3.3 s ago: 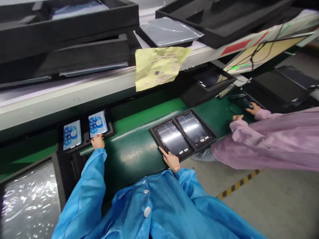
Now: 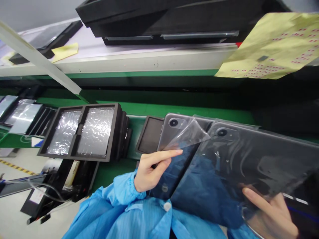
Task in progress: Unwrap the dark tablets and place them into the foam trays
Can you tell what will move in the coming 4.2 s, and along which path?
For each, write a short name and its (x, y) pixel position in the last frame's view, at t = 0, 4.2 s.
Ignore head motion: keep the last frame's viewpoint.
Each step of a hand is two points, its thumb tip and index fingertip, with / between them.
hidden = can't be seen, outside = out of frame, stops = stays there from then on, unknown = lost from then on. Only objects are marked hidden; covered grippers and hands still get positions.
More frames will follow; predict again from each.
tablet in plastic sleeve: (177, 151) (195, 186)
tablet in plastic sleeve: (247, 179) (216, 217)
left hand: (170, 160)/(181, 151) (155, 174)/(166, 166)
right hand: (234, 182)/(241, 176) (229, 212)/(221, 199)

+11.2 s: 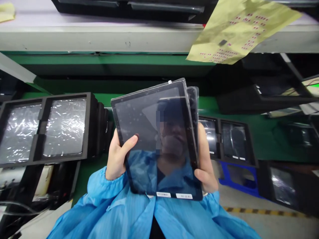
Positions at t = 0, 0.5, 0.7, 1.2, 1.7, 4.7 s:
tablet in plastic sleeve: (157, 138) (161, 141) (161, 142) (166, 142) (169, 143) (211, 132)
tablet in plastic sleeve: (193, 123) (199, 122) (200, 124) (202, 129) (194, 130) (250, 138)
left hand: (136, 134)/(131, 125) (140, 133)/(134, 121) (142, 134)/(134, 120) (146, 134)/(139, 122) (152, 131)/(148, 121) (193, 139)/(188, 128)
right hand: (193, 168)/(200, 128) (192, 178)/(204, 129) unknown

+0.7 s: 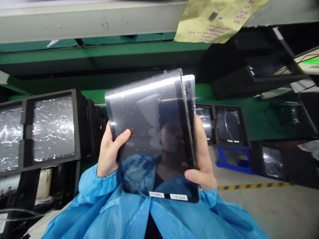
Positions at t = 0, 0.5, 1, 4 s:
tablet in plastic sleeve: (152, 135) (156, 134) (160, 135) (205, 120)
tablet in plastic sleeve: (190, 112) (191, 116) (185, 119) (243, 121)
left hand: (130, 128)/(122, 114) (134, 128)/(128, 116) (142, 124)/(137, 115) (189, 128)/(183, 118)

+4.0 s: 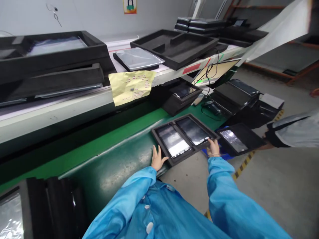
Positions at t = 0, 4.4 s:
left hand: (166, 154)/(158, 146) (110, 193)/(107, 184)

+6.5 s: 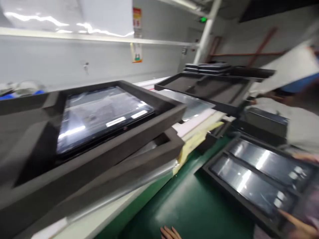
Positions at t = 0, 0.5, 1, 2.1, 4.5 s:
black foam tray: hidden hidden outside (130, 231) hidden
dark tablet with gray back: hidden hidden (95, 213) (139, 195) hidden

